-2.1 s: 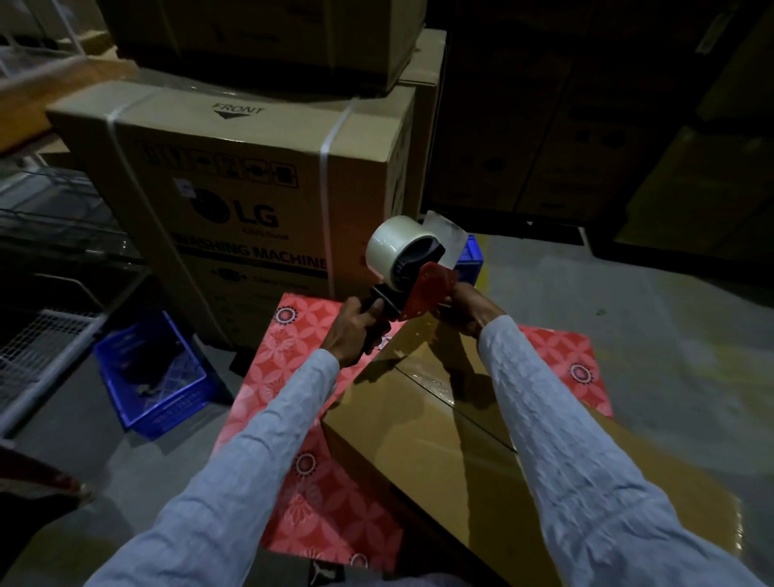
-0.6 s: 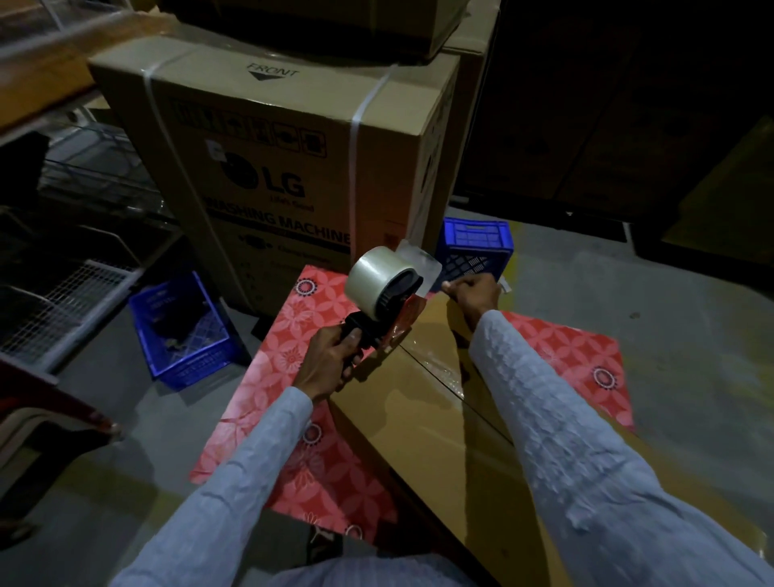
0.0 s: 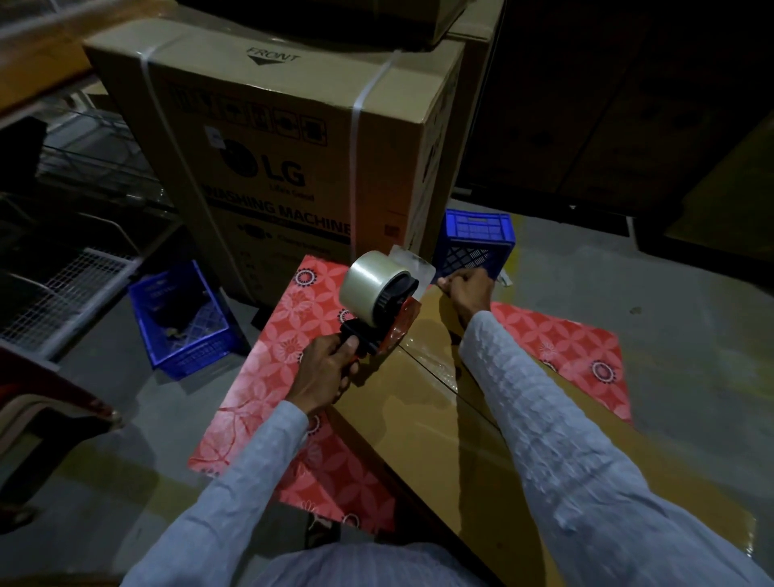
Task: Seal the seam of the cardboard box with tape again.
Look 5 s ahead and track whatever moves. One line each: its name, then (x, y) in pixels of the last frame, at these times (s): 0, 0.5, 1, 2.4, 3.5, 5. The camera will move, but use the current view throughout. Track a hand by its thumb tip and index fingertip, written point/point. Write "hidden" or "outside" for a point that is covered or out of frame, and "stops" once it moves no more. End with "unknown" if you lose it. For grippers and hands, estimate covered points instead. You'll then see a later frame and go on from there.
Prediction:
red and black tape dispenser: (382, 303) (377, 300) (381, 304) (408, 265) (329, 330) (358, 337)
long brown cardboard box: (498, 436) (498, 436) (498, 436) (513, 410) (509, 421) (560, 390)
left hand: (353, 337)/(356, 362) (349, 338)/(351, 362) (350, 340)/(349, 365) (374, 295)/(375, 317) (297, 359)/(302, 383) (329, 372)/(330, 398)
right hand: (456, 283)/(448, 282) (460, 281)/(451, 284) (444, 288)/(451, 290) (457, 256)/(467, 276) (454, 256)/(467, 274) (418, 292)/(452, 265)

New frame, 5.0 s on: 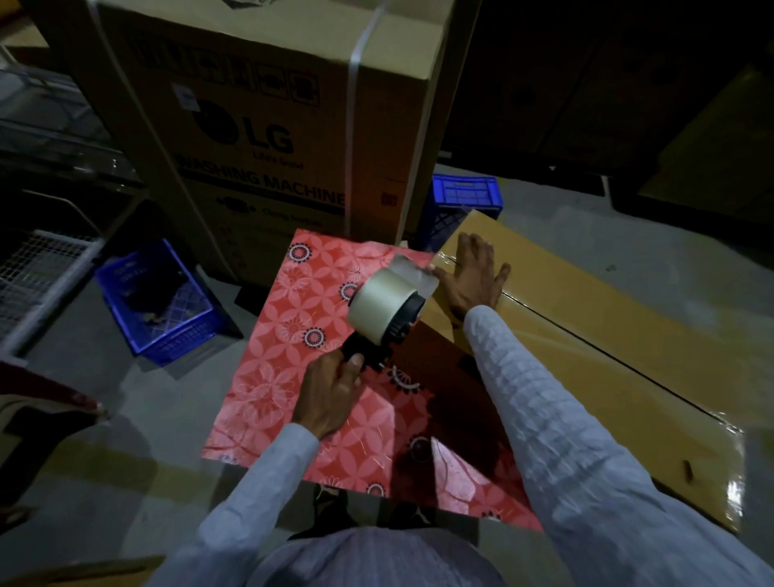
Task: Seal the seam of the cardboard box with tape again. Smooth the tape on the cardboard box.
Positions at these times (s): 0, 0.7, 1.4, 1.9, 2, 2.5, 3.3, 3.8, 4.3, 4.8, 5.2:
red and black tape dispenser: (385, 317) (371, 324) (367, 321) (367, 360) (363, 354) (331, 388) (350, 399) stops
long brown cardboard box: (580, 357) (566, 353) (566, 353) (566, 353) (566, 353) (566, 353) (563, 355) (568, 357) stops
left hand: (358, 355)/(358, 380) (351, 356)/(348, 381) (352, 359)/(367, 368) (343, 389)/(342, 383) (337, 388)/(334, 380) (302, 408)/(298, 395) (374, 298)/(382, 314) (391, 301)/(393, 310) (395, 312)/(399, 323) (397, 309)/(403, 310) (412, 292)/(418, 300)
right hand: (433, 266)/(465, 237) (369, 273)/(392, 276) (344, 341)/(386, 298) (350, 378)/(383, 329) (348, 382)/(378, 332) (324, 412)/(365, 376) (410, 302)/(424, 283) (420, 313)/(435, 287) (416, 321)/(433, 291) (409, 325)/(432, 296) (414, 327)/(431, 297)

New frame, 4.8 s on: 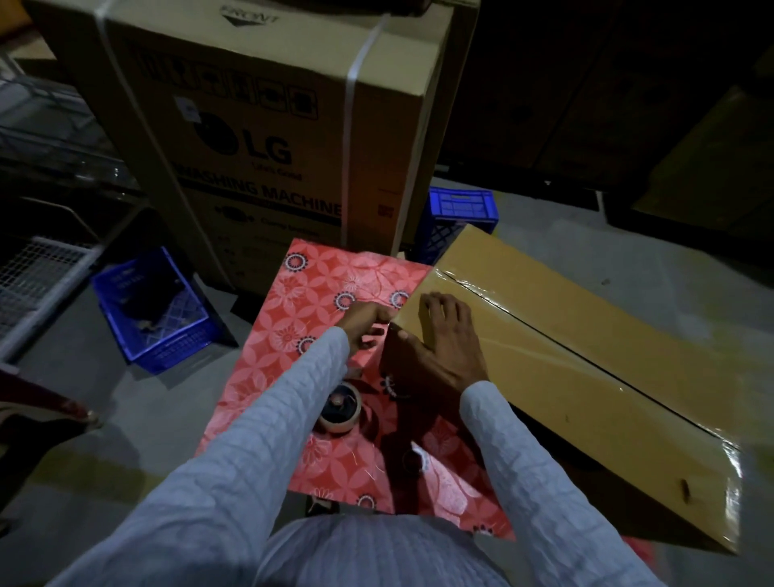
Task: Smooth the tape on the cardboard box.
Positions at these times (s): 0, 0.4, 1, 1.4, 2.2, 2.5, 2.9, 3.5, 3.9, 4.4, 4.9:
long brown cardboard box: (562, 363) (564, 365) (569, 365) (571, 361) (580, 378) (582, 379) (589, 390) (588, 410) (589, 408) (586, 415) (585, 407)
left hand: (392, 314)/(398, 315) (408, 298)/(414, 306) (422, 285)/(422, 295) (415, 294)/(416, 298) (431, 287)/(439, 309) (435, 285)/(441, 293) (431, 297)/(445, 325) (435, 301)/(443, 315) (437, 317)/(440, 322) (433, 324)/(433, 334) (445, 315)/(440, 307)
right hand: (404, 330)/(427, 301) (409, 332)/(426, 302) (413, 329)/(430, 302) (410, 332)/(429, 302) (431, 330)/(440, 317) (445, 303)/(458, 277) (438, 323)/(448, 294) (436, 342)/(448, 311) (450, 324)/(444, 298) (450, 300)/(445, 291) (446, 294)/(444, 293)

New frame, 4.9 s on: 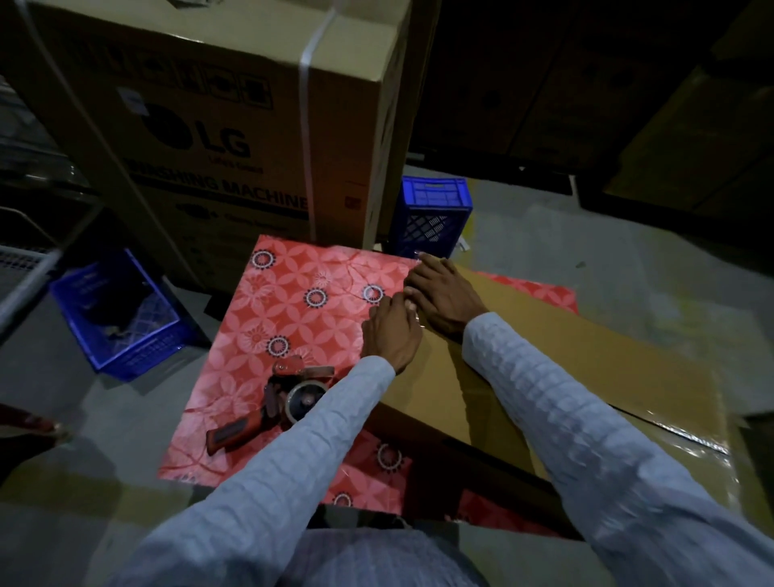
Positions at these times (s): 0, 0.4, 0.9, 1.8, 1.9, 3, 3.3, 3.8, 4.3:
long brown cardboard box: (550, 393) (553, 392) (551, 388) (545, 381) (546, 380) (544, 391) (543, 382) (556, 399) (511, 391)
left hand: (409, 310)/(404, 302) (412, 301)/(408, 293) (424, 285)/(421, 284) (420, 287)/(414, 274) (421, 287)/(415, 275) (418, 286)/(416, 283) (415, 292)/(410, 290) (387, 375)/(384, 377) (371, 276)/(375, 279)
right hand: (410, 288)/(409, 287) (425, 270)/(422, 262) (419, 269)/(415, 270) (421, 257)/(419, 260) (414, 256)/(420, 261) (393, 248)/(414, 233) (428, 275)/(435, 245) (436, 283)/(446, 256) (453, 280)/(472, 246)

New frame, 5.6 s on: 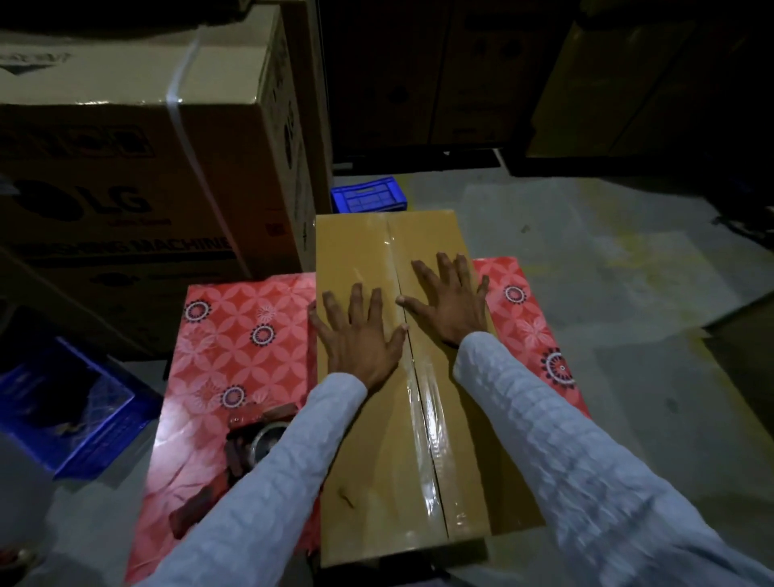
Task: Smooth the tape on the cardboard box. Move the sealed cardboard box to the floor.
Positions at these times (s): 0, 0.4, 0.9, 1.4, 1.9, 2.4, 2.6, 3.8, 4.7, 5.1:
long brown cardboard box: (409, 363) (408, 363) (408, 368) (413, 392) (426, 419) (430, 418) (433, 421) (427, 417) (429, 364) (397, 374)
left hand: (400, 324)/(374, 290) (402, 332)/(371, 292) (391, 351)/(374, 297) (417, 463)/(403, 414) (419, 516)/(409, 465) (434, 580)/(423, 519) (427, 584)/(426, 521) outside/(317, 543) (396, 348)/(360, 302) (338, 381)/(263, 329)
right hand: (401, 296)/(419, 262) (405, 331)/(412, 305) (407, 390)/(419, 360) (425, 439)/(438, 425) (437, 522)/(439, 502) (460, 572)/(446, 538) outside/(450, 545) (552, 561)/(563, 543) (451, 355)/(465, 291) (425, 358)/(416, 265)

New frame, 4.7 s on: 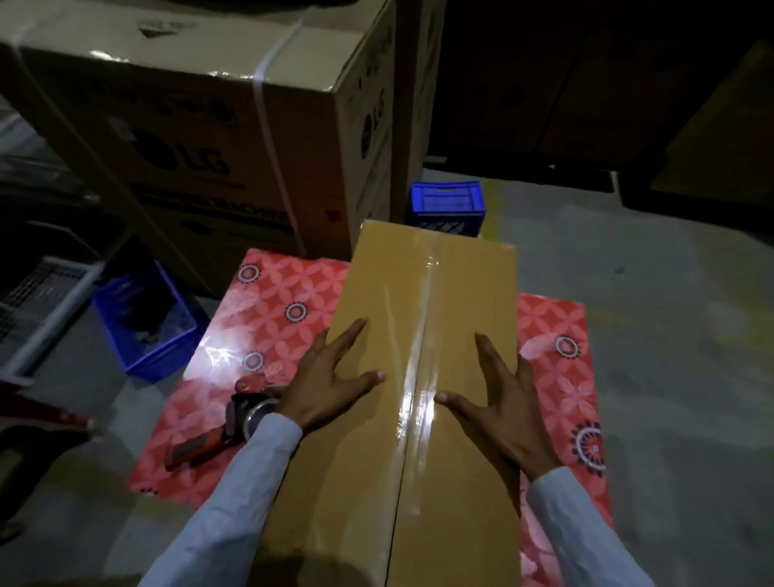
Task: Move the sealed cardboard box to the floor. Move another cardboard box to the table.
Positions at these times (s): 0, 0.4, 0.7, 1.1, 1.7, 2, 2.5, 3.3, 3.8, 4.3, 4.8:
long brown cardboard box: (411, 399) (348, 408) outside outside outside outside outside (94, 511) (99, 517) stops
left hand: (384, 371)/(363, 314) (291, 396)/(239, 323) outside outside outside outside outside (97, 535)/(63, 538) (103, 553)/(80, 558) outside outside
right hand: (439, 396)/(480, 330) (379, 403)/(409, 297) outside/(62, 433) outside outside outside outside (124, 499)/(104, 476) (130, 516)/(114, 497) outside outside

